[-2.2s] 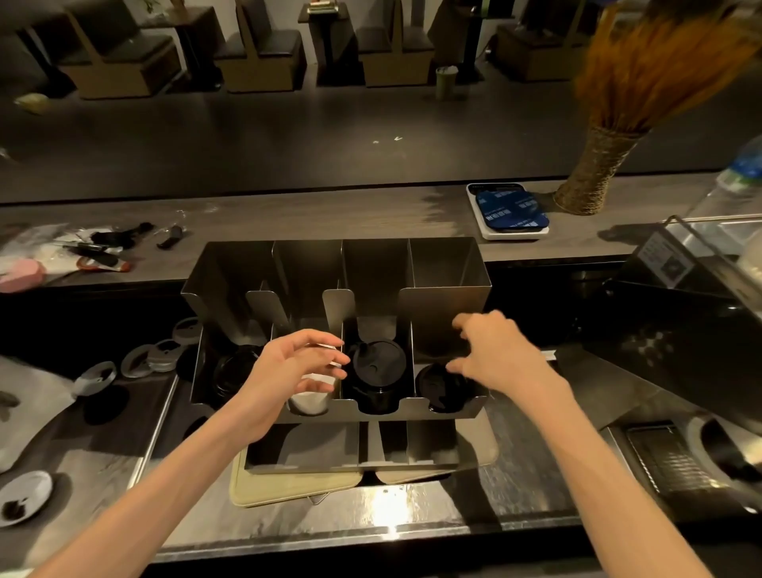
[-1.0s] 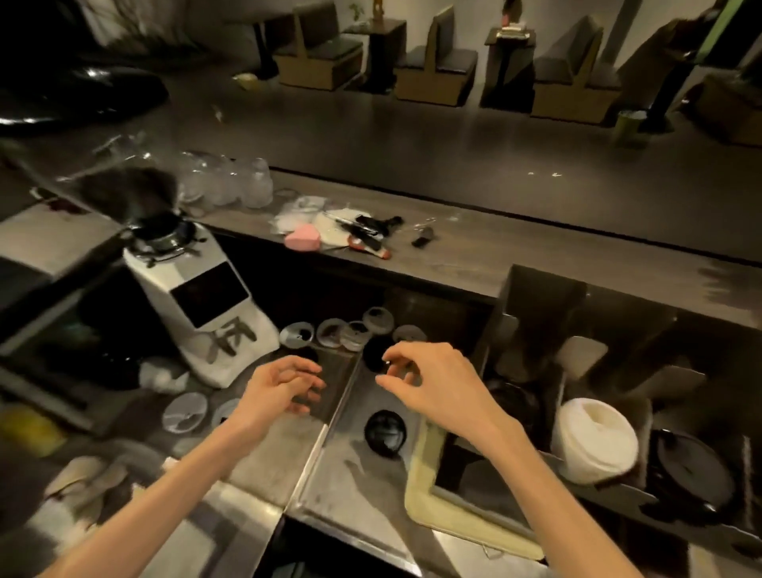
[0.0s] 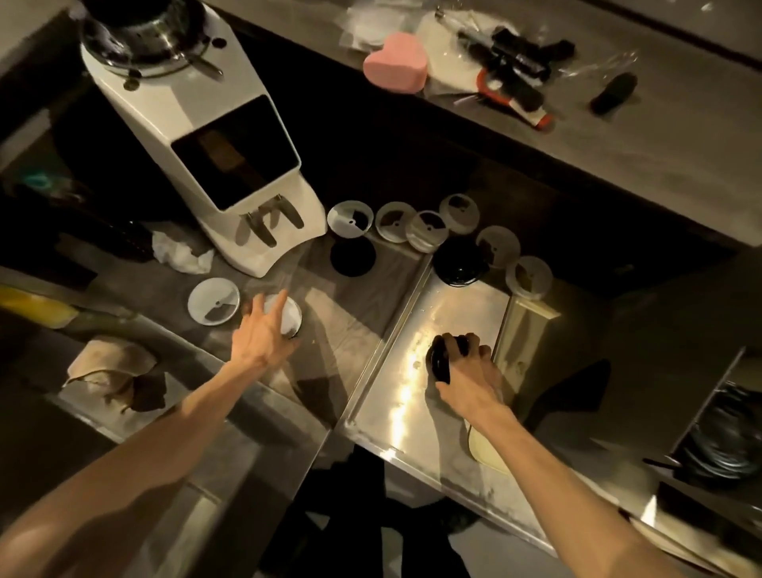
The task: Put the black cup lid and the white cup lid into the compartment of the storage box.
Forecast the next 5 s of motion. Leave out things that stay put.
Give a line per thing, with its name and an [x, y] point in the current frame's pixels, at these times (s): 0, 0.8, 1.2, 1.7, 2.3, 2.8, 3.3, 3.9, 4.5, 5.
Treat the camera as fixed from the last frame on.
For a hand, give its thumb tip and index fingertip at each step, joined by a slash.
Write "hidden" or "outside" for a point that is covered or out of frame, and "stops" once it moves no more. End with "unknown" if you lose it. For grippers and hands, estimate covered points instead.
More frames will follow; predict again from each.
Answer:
black cup lid: [448, 358] [458, 360] [735, 407] outside outside [716, 432] [699, 420] outside stops
black cup lid: hidden [402, 343] [664, 413] hidden outside outside outside outside hidden hidden
white cup lid: [281, 316] [368, 336] [495, 337] outside [674, 412] [638, 415] [657, 399] outside outside outside
left hand: [299, 345]/[282, 295] [408, 337]/[406, 296] [620, 351]/[616, 301] outside outside outside outside outside unknown
right hand: [440, 379]/[450, 337] [434, 401]/[457, 320] [697, 483]/outside outside outside [727, 464]/[717, 375] [698, 459]/[692, 383] outside outside outside

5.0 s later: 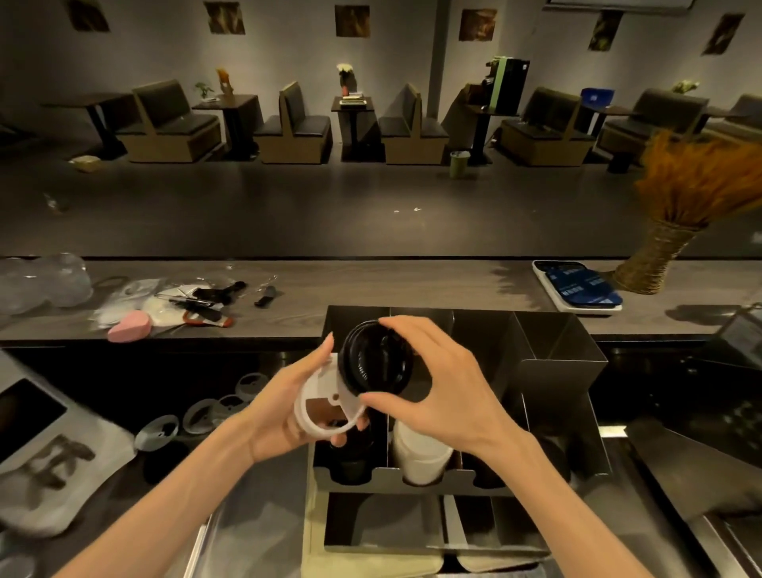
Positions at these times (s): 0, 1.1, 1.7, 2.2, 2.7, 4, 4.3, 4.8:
black cup lid: [376, 359] [346, 438] stops
white cup lid: [330, 398] [262, 409] [289, 400] [373, 396] [414, 413] [414, 429] [427, 429] [427, 429]
left hand: [344, 343]/[376, 380] [265, 366]/[298, 384] [287, 351]/[328, 379] [362, 339]/[404, 365] [412, 377]/[430, 413] [330, 396]/[339, 405] [266, 407]/[280, 417] [114, 519]/[127, 518]
right hand: [366, 394]/[380, 319] [354, 458]/[334, 389] [347, 423]/[340, 379] [364, 429]/[370, 335] [406, 451]/[398, 360] [381, 439]/[392, 379] [285, 433]/[289, 389] [167, 493]/[182, 457]

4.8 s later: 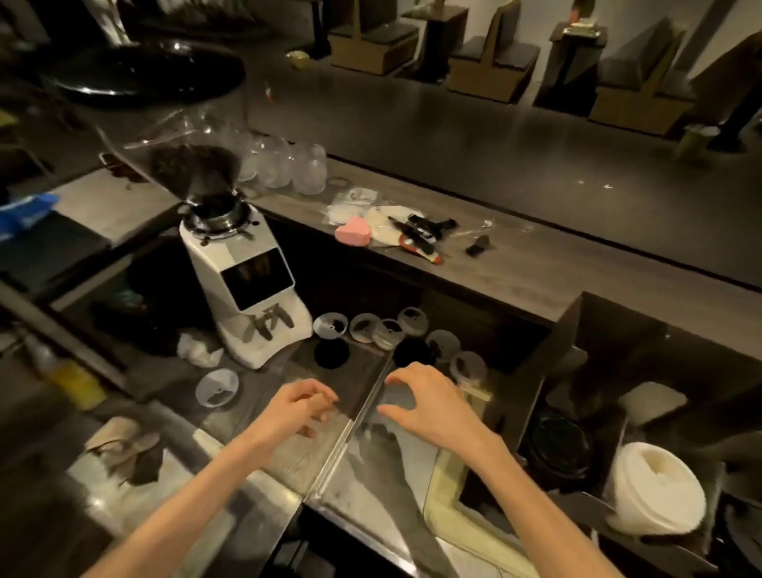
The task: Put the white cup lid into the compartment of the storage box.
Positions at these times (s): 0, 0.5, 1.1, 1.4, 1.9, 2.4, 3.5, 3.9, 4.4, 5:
white cup lid: [330, 324] [330, 324] [330, 324] [330, 339] [320, 389] [316, 402] [360, 400] [378, 369] [472, 330] [661, 398]
white cup lid: [388, 334] [388, 334] [388, 334] [378, 349] [359, 394] [360, 409] [375, 394] [395, 359] [517, 334] [751, 427]
black cup lid: [413, 353] [413, 353] [413, 353] [408, 368] [394, 408] [393, 419] [397, 401] [423, 364] [627, 363] outside
left hand: [325, 399]/[333, 404] [312, 415]/[317, 411] [345, 371]/[342, 342] [335, 385]/[338, 361] [321, 416]/[333, 391] [328, 422]/[324, 377] [383, 382]/[380, 385] [408, 352]/[421, 355] [517, 311]/[537, 314] outside
right hand: [375, 404]/[385, 375] [360, 398]/[367, 382] [367, 361]/[383, 340] [366, 383]/[375, 358] [361, 439]/[361, 405] [377, 441]/[398, 402] [377, 419]/[408, 382] [397, 387]/[421, 334] [567, 389]/[606, 330] outside

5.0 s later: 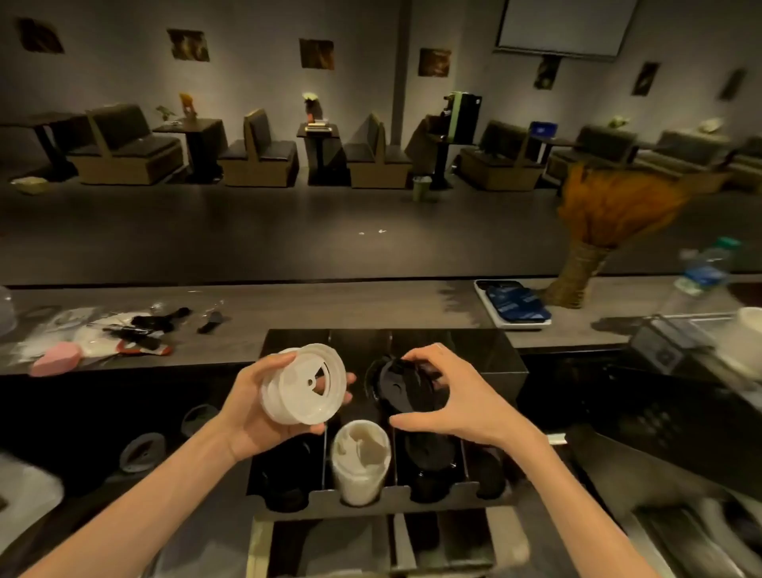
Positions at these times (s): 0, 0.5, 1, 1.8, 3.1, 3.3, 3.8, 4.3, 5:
white cup lid: [293, 389] [339, 402] [336, 418] [340, 434] [271, 441] [271, 441] [351, 414] [358, 447] [348, 449]
white cup lid: [313, 383] [361, 397] [357, 412] [368, 429] [358, 448] [350, 447] hidden hidden hidden
black cup lid: [405, 386] [432, 448] [427, 447] stops
left hand: [308, 363]/[344, 361] [362, 377]/[387, 374] [356, 391]/[380, 388] [380, 425]/[382, 404] [267, 394]/[314, 410] [269, 391]/[316, 401] [311, 406]/[330, 405] [304, 432]/[313, 422] [245, 442]/[253, 429]
right hand: [392, 419]/[400, 358] [431, 477]/[423, 408] [436, 466]/[413, 410] [352, 448]/[355, 384] [337, 476]/[362, 410] [308, 452]/[321, 396] [333, 440]/[344, 372] [352, 476]/[348, 404] [279, 444]/[284, 417]

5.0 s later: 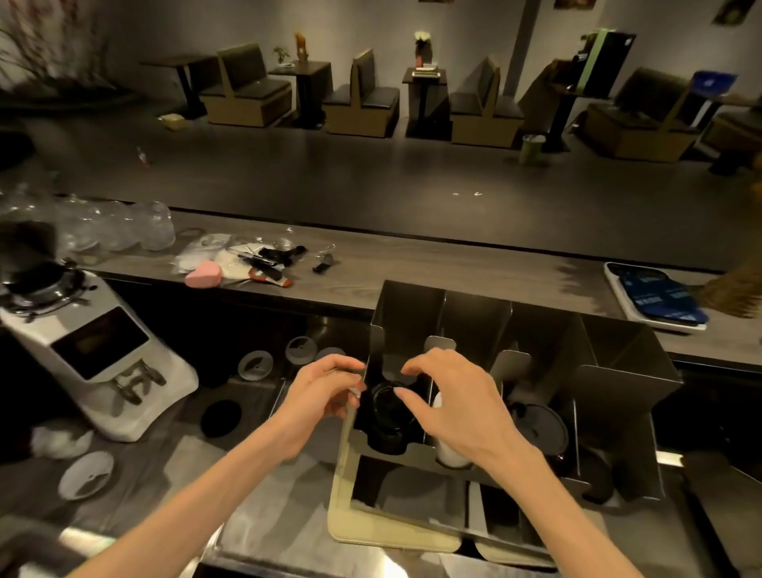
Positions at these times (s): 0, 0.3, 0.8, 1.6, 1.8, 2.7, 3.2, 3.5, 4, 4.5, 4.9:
white cup lid: [255, 365] [255, 365] [255, 365] [255, 365] [255, 365] [245, 418] [259, 437] [261, 446] [244, 433] [231, 401] [243, 381]
white cup lid: [331, 356] [331, 356] [331, 356] [331, 356] [331, 356] [331, 356] [277, 448] [276, 455] [269, 442] [264, 408] [278, 387]
white cup lid: hidden [352, 372] [352, 372] [352, 372] [350, 373] [320, 399] [292, 420] [290, 429] [269, 420] [231, 384] [249, 353]
left hand: [358, 381]/[365, 370] [286, 395]/[302, 387] [225, 446]/[234, 438] [261, 396]/[264, 388] [261, 402]/[260, 384] [246, 449]/[248, 445] [264, 468]/[265, 458] [264, 467]/[260, 449] [244, 442]/[255, 422] [229, 389]/[253, 390] [226, 385]/[264, 368]
right hand: [394, 391]/[398, 367] [307, 403]/[309, 384] [261, 427]/[266, 407] [305, 390]/[316, 369] [304, 393]/[317, 370] [311, 413]/[311, 407] [277, 447]/[282, 442] [277, 456]/[280, 445] [246, 446]/[278, 401] [192, 418]/[244, 342] [227, 352]/[253, 319]

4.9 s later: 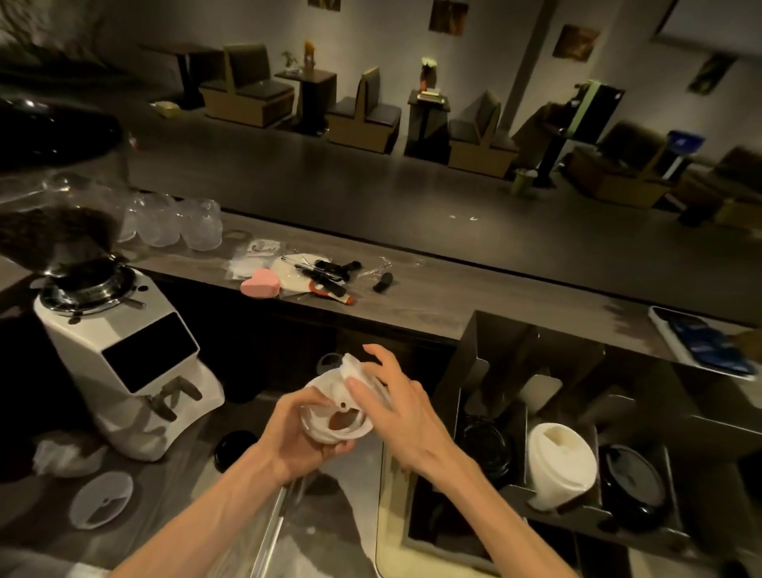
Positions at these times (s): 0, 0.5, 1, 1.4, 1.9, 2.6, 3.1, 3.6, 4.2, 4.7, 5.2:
white cup lid: [332, 409] [401, 421] [474, 412] [516, 412] [534, 421] [507, 424] [537, 424] [563, 405] [563, 421] [525, 410] [523, 412]
white cup lid: [338, 411] [389, 420] [438, 408] [466, 407] [475, 415] [459, 422] [497, 424] [554, 428] [540, 460] [542, 439] [528, 448]
white cup lid: [367, 384] [470, 392] [534, 410] [591, 425] [582, 450] [562, 448] [633, 481] [633, 481] hidden hidden hidden
left hand: [343, 418]/[360, 397] [413, 429]/[427, 388] [490, 424]/[498, 384] [540, 418]/[539, 389] [562, 449]/[545, 417] [536, 441]/[515, 414] [590, 437]/[554, 404] [601, 425]/[594, 376] [605, 436]/[587, 399] [560, 397]/[552, 385] [558, 406]/[548, 389]
right hand: [350, 382]/[362, 345] [479, 361]/[468, 346] [533, 379]/[538, 373] [564, 457]/[567, 379] [560, 459]/[578, 416] [538, 437]/[580, 445] [546, 485]/[571, 382] [598, 473]/[620, 432] [634, 511]/[598, 418] [591, 473]/[594, 431] [564, 466]/[565, 415]

